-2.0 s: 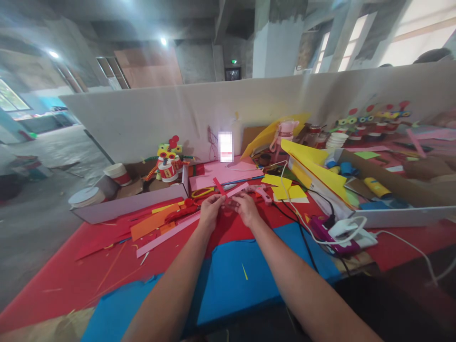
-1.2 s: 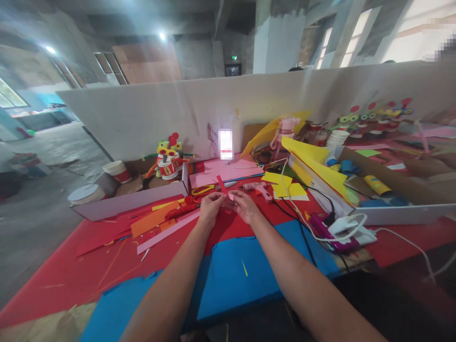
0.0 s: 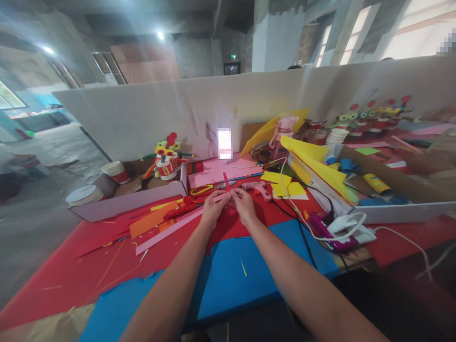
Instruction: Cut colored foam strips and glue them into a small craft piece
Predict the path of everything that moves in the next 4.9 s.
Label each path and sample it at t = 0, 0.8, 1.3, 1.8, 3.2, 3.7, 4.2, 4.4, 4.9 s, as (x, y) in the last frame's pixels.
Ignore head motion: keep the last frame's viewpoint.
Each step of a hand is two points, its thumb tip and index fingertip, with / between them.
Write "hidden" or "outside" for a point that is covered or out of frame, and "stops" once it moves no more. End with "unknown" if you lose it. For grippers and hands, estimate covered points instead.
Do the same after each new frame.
right hand: (230, 191)/(230, 192) (227, 193)/(229, 194) (229, 191)/(232, 191) (225, 195)/(229, 195) (228, 191)/(231, 195) (239, 186)/(242, 187) (227, 195)/(229, 195) (227, 195)/(228, 194) (225, 194)/(224, 193)

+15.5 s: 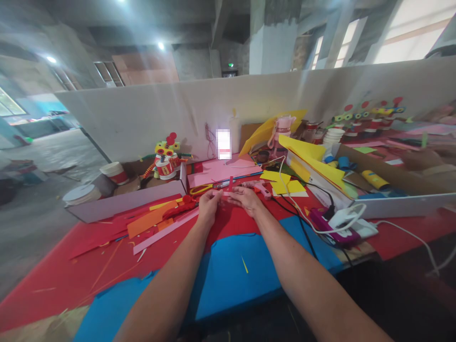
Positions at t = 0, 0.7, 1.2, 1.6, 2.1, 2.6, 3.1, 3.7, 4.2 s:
left hand: (224, 190)/(221, 197) (228, 193)/(225, 194) (226, 192)/(224, 192) (227, 191)/(225, 193) (228, 191)/(226, 193) (228, 193)/(227, 190) (226, 193)/(223, 194) stops

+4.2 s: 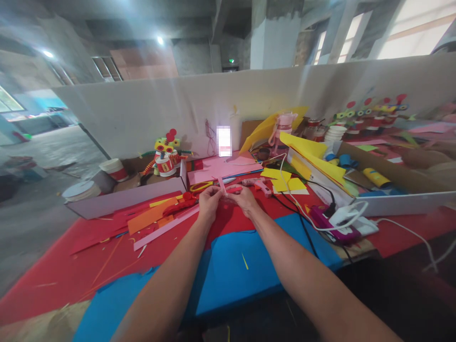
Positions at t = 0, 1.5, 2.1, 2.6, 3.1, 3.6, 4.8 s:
right hand: (222, 194)/(227, 190) (240, 178)/(242, 181) (226, 189)/(228, 188) stops

